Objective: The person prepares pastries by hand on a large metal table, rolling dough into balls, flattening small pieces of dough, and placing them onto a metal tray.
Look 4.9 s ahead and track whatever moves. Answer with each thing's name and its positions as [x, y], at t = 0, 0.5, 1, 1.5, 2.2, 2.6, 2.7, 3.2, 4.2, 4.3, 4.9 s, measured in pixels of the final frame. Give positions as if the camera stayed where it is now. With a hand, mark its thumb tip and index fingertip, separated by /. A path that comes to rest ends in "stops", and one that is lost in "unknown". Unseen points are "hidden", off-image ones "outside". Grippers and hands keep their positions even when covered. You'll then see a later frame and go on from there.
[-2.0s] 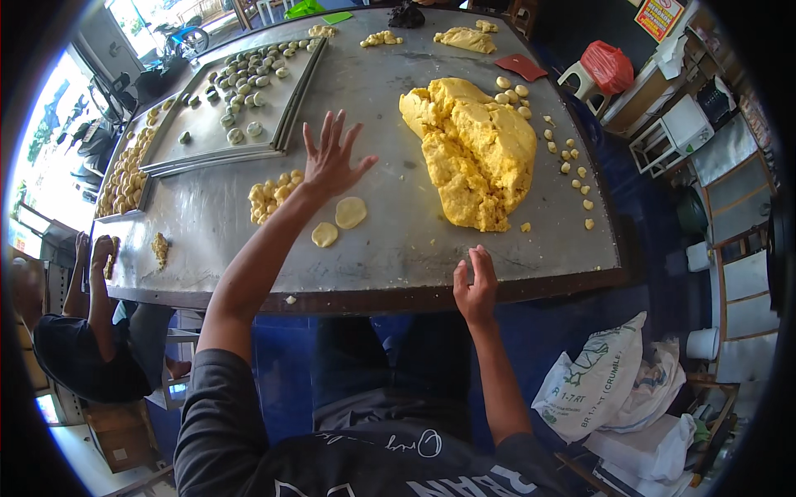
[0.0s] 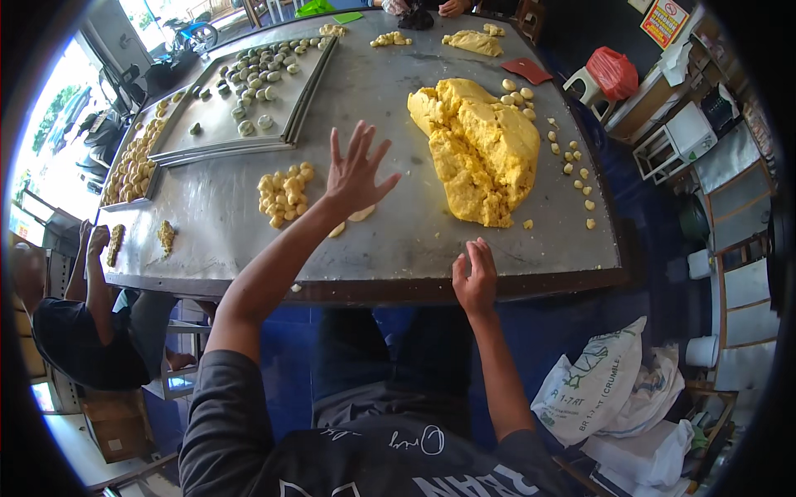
larger flat dough disc: [362, 211] [362, 211] [362, 211] [362, 211] [362, 211] [362, 211] [362, 211] [370, 222] [353, 284] [354, 284] [353, 293]

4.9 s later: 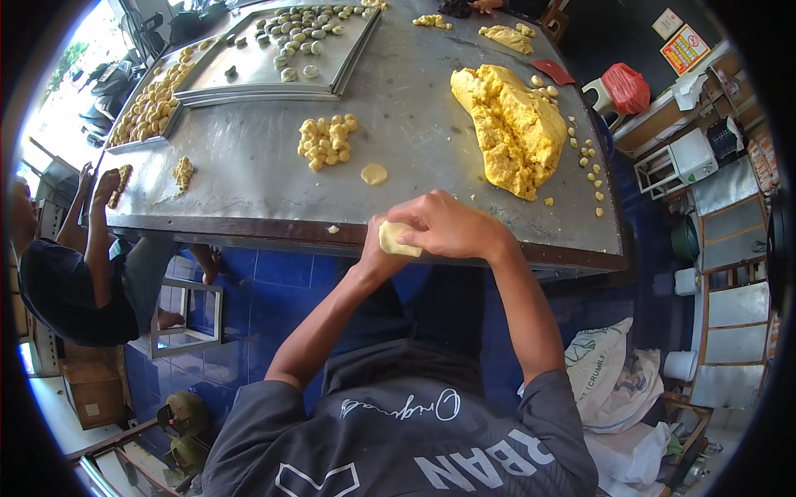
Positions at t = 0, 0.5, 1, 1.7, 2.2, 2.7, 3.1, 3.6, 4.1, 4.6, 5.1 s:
larger flat dough disc: [398, 239] [403, 234] [396, 254] [398, 242] [408, 218] [393, 214] [390, 218] [391, 220] [390, 211] [127, 133] [182, 171]
left hand: [421, 234]/[421, 228] [427, 241]/[422, 235] [423, 244]/[413, 235] [429, 242]/[421, 236] [435, 218]/[430, 212] [420, 207]/[405, 215] [418, 209]/[402, 216] [419, 210]/[404, 218] [419, 202]/[406, 207] [148, 129]/[140, 122] [203, 155]/[200, 165]
right hand: [404, 239]/[392, 221] [412, 231]/[402, 216] [398, 254]/[380, 238] [408, 229]/[415, 197] [422, 216]/[431, 182] [493, 173]/[521, 148] [494, 127]/[525, 105] [529, 147]/[545, 126] [525, 137]/[538, 126] [529, 139]/[543, 131] [529, 137]/[542, 133]

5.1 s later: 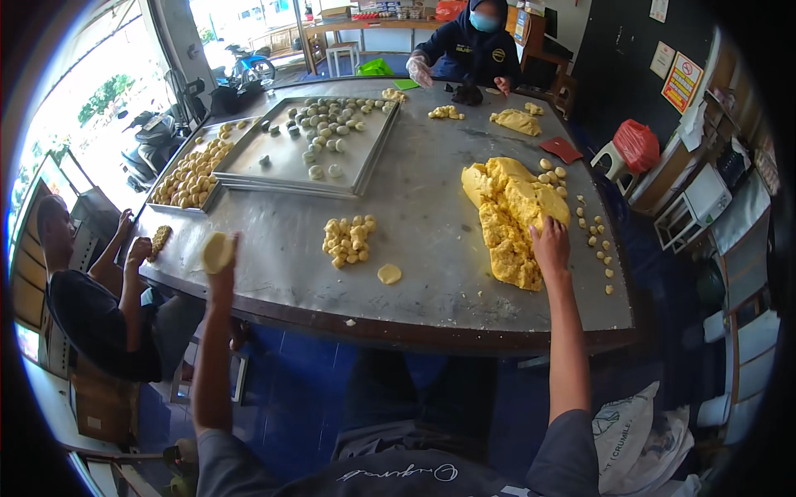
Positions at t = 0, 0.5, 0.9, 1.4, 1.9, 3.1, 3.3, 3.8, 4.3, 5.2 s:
larger flat dough disc: [216, 252] [338, 290] [335, 291] [335, 290] [327, 293] [324, 293] [325, 293] [327, 291] [338, 286] [337, 284]
left hand: [236, 242]/[233, 249] [358, 278]/[347, 285] [357, 279]/[339, 284] [356, 279]/[337, 284] [347, 281]/[333, 286] [345, 281]/[332, 286] [346, 281]/[331, 286] [349, 279]/[335, 283] [355, 273]/[353, 285] [355, 270]/[353, 281]
right hand: [534, 227]/[546, 220] [533, 225]/[542, 225] [533, 229]/[542, 228] [533, 234]/[541, 231] [529, 243]/[537, 237] [526, 251]/[536, 241] [527, 253]/[535, 243] [529, 253]/[537, 241] [547, 260]/[550, 246] [567, 253]/[569, 246]

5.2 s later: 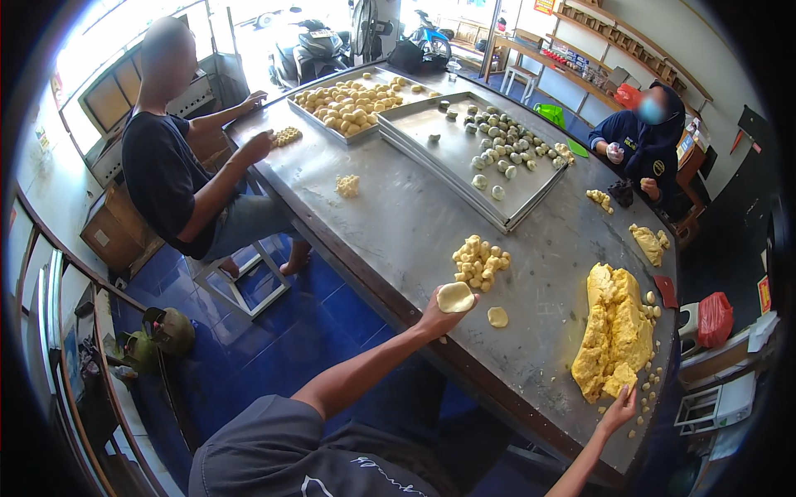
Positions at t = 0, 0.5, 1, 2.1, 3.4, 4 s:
lump of yellow filling: [623, 376] [633, 383] [621, 371] [554, 318] [537, 322] [531, 322]
right hand: [629, 387]/[632, 382] [637, 386]/[637, 379] [626, 362]/[631, 352] [538, 325]/[566, 301] [527, 333]/[543, 315] [530, 332]/[536, 319]

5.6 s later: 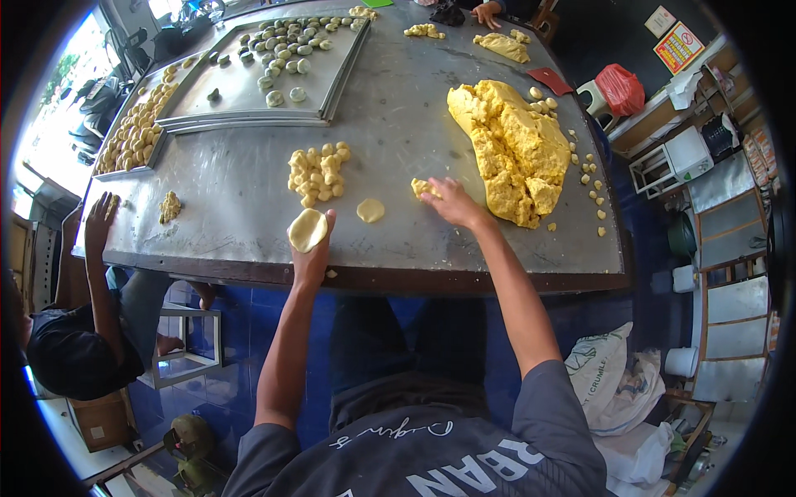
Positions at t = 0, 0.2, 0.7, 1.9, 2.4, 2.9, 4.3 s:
larger flat dough disc: [307, 230] [310, 228] [308, 227] [307, 228] [312, 227] [425, 208] [408, 194]
lump of yellow filling: [423, 188] [423, 189] [420, 191] [463, 169] [462, 180] [456, 198] [410, 196]
left hand: [334, 211]/[326, 227] [337, 212]/[326, 223] [335, 212]/[323, 220] [333, 211]/[315, 217] [338, 212]/[330, 226] [448, 218]/[445, 211] [435, 202]/[430, 196]
right hand: [421, 194]/[433, 178] [424, 197]/[428, 184] [429, 203]/[429, 186] [459, 166]/[461, 160] [472, 166]/[467, 167] [450, 214]/[455, 178] [402, 212]/[416, 189]

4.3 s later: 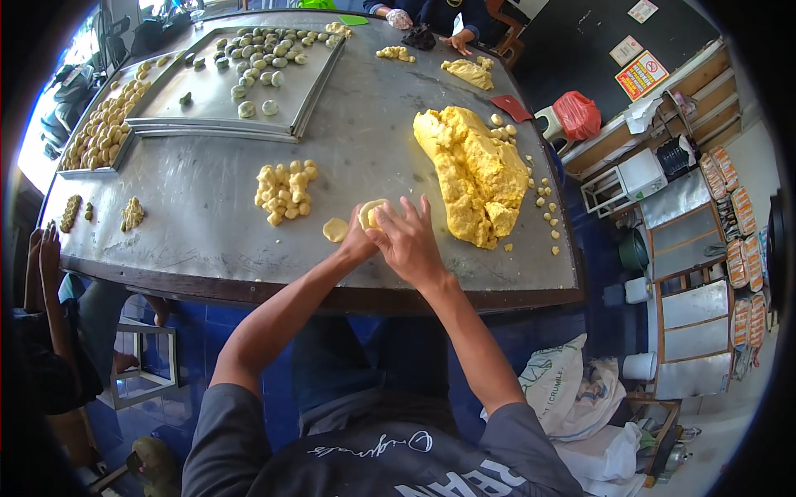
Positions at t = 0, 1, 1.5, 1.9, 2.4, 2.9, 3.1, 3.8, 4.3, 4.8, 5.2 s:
larger flat dough disc: [372, 215] [394, 214] [393, 212] [388, 208] [378, 191] [373, 194] [375, 196] [375, 196] [376, 196] [371, 199] [368, 199]
lump of yellow filling: [374, 216] [394, 212] [395, 213] [389, 207] [379, 190] [376, 194] [378, 195] [378, 196] [377, 195] [374, 197] [370, 199]
smaller piece of yellow filling: hidden hidden hidden hidden [382, 229] [374, 241] [382, 242] [399, 217] stops
left hand: [397, 223]/[392, 217] [410, 223]/[404, 210] [412, 217]/[401, 213] [410, 210]/[400, 207] [394, 197]/[378, 180] [390, 196]/[377, 188] [394, 200]/[384, 193] [397, 199]/[385, 193] [395, 198]/[385, 194] [392, 199]/[382, 195] [385, 199]/[377, 196]
right hand: [368, 232]/[381, 210] [385, 215]/[412, 179] [400, 203]/[424, 175] [413, 201]/[431, 178] [391, 220]/[399, 206] [392, 234]/[392, 222] [400, 236]/[396, 225] [413, 217]/[415, 206] [415, 224]/[417, 207] [417, 221]/[415, 217] [415, 224]/[413, 223]

